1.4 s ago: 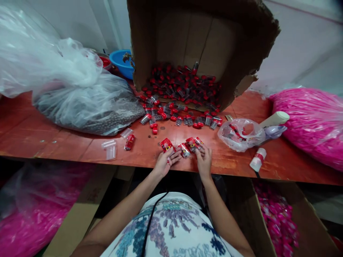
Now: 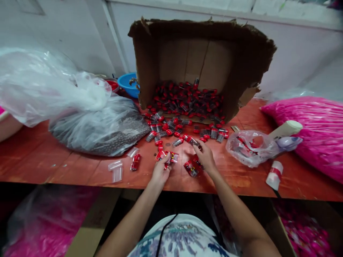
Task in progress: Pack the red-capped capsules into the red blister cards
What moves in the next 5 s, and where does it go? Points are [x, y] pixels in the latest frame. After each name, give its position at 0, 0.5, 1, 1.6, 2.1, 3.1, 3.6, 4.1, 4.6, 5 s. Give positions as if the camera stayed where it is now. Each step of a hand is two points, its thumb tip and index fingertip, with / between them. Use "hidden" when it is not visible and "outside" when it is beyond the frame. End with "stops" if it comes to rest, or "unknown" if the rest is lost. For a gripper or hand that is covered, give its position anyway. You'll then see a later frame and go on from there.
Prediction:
stack of red printed sleeves: [164, 157] [164, 156] [165, 156] [170, 160] [173, 160] [178, 167] [176, 168] [181, 173] [191, 175] [183, 171]
bunch of sleeved capsules: [195, 164] [195, 164] [195, 164] [195, 164] [195, 164] [195, 164] [205, 162] [221, 176] [254, 216] hidden
red-capped capsule: [193, 142] [189, 161] [182, 165] [185, 160] [184, 165] [192, 167] [192, 167] hidden hidden hidden
left hand: [170, 153]/[168, 153] [173, 154]/[171, 155] [176, 155]/[172, 155] [182, 167]/[178, 160] [179, 164]/[177, 162] [189, 172]/[185, 169] [183, 169]/[180, 163] [187, 174]/[186, 167] [198, 177]/[194, 170] [191, 171]/[188, 167]
right hand: [195, 146]/[194, 139] [192, 166]/[191, 157] [188, 170]/[187, 161] [192, 170]/[191, 159] [189, 174]/[188, 162] [189, 175]/[187, 167] [196, 165]/[203, 151] [210, 183]/[207, 169] [251, 209]/[256, 201] [193, 178]/[192, 170]

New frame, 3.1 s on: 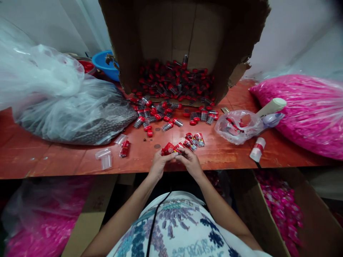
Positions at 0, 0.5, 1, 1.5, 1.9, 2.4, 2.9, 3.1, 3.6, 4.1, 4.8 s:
stack of red printed sleeves: [167, 150] [165, 151] [170, 156] [180, 156] [172, 153] [153, 147] stops
bunch of sleeved capsules: [195, 141] [191, 142] [202, 154] [234, 186] hidden hidden hidden hidden hidden hidden hidden
red-capped capsule: [177, 122] [177, 122] [177, 122] [177, 122] [177, 122] [177, 123] [173, 143] [172, 147] [174, 149] [171, 152] [168, 149]
left hand: [177, 154]/[174, 151] [172, 152]/[170, 146] [177, 156]/[175, 150] [187, 157]/[184, 152] [180, 153]/[177, 149] [158, 143]/[155, 142] [156, 141]/[155, 141] [159, 141]/[159, 141] [159, 142]/[158, 142] [161, 143]/[158, 141] [169, 150]/[162, 138]
right hand: [177, 157]/[176, 149] [185, 147]/[192, 134] [199, 162]/[196, 150] [235, 180]/[240, 173] [182, 159]/[181, 151] [178, 128]/[175, 122] [177, 146]/[174, 140] [176, 150]/[173, 145] [179, 153]/[175, 148] [176, 156]/[173, 150] [176, 157]/[173, 151]

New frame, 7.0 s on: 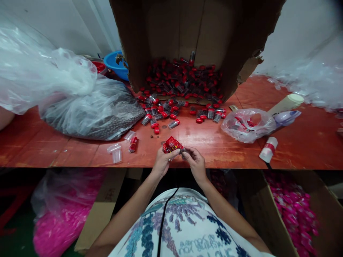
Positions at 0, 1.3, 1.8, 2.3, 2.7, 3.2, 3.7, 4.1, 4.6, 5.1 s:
stack of red printed sleeves: [168, 147] [154, 146] [151, 147] [158, 144] [158, 142] [158, 142] [162, 143] [164, 144] [168, 148] [170, 150]
red-capped capsule: [176, 146] [204, 143] stops
red-capped capsule: [174, 124] [174, 124] [175, 139] [176, 145] [177, 145] [175, 146] [178, 146] [180, 147] [180, 146] [202, 145]
left hand: [180, 151]/[177, 147] [160, 146]/[157, 145] [156, 142]/[153, 141] [165, 141]/[163, 141] [166, 140]/[163, 140] [170, 143]/[166, 140] [175, 146]/[170, 141] [178, 148]/[173, 144] [180, 149]/[178, 146] [169, 141]/[176, 139]
right hand: [185, 154]/[184, 148] [167, 137]/[164, 134] [175, 143]/[172, 141] [177, 151]/[174, 148] [178, 151]/[176, 148] [177, 154]/[177, 144] [179, 154]/[179, 144] [180, 153]/[181, 143] [182, 153]/[182, 145] [179, 152]/[177, 147]

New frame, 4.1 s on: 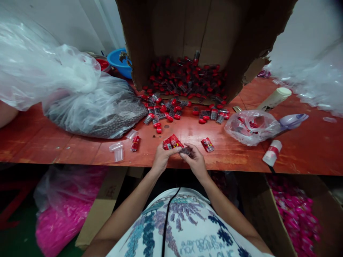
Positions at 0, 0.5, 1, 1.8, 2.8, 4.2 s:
stack of red printed sleeves: [167, 144] [171, 148] [173, 150] [168, 149] [159, 141] [164, 142]
red-capped capsule: [183, 148] [182, 146] [204, 146] stops
red-capped capsule: hidden hidden [176, 115] [176, 115] [172, 142] [174, 144]
left hand: [181, 149]/[176, 145] [182, 150]/[180, 146] [172, 142]/[179, 139] [171, 150]/[171, 145] [162, 138]/[161, 138] [174, 146]/[170, 139]
right hand: [183, 154]/[184, 144] [185, 153]/[184, 146] [182, 152]/[180, 147] [175, 146]/[171, 141] [173, 144]/[170, 139] [176, 149]/[176, 144]

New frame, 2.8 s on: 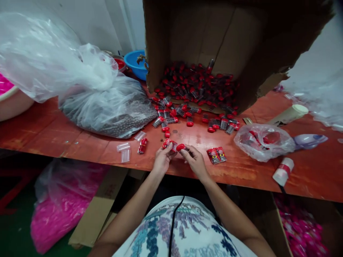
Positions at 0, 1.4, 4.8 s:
left hand: [173, 144]/[171, 144] [185, 154]/[181, 147] unknown
right hand: [184, 151]/[181, 146] [187, 158]/[187, 152] [224, 182]/[217, 177]

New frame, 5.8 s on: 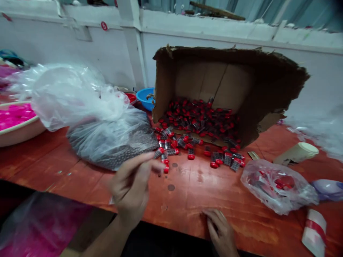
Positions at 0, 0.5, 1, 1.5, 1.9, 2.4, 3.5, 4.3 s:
second stack of red printed sleeves: [140, 178] [140, 178] hidden hidden hidden hidden [158, 195] [160, 206]
heap of red-capped capsules: [198, 125] [198, 125] [194, 121] [196, 134] [199, 144] [202, 151] [197, 155] [197, 155]
left hand: [139, 170]/[144, 156] [174, 119]/[170, 114] [178, 108]/[174, 104] [195, 124]/[192, 119] [198, 134]/[196, 129] [195, 147]/[194, 138] [149, 201]/[152, 191] [154, 214]/[159, 205]
right hand: [210, 219]/[203, 214] [206, 153]/[211, 142] [203, 113]/[209, 110] unknown

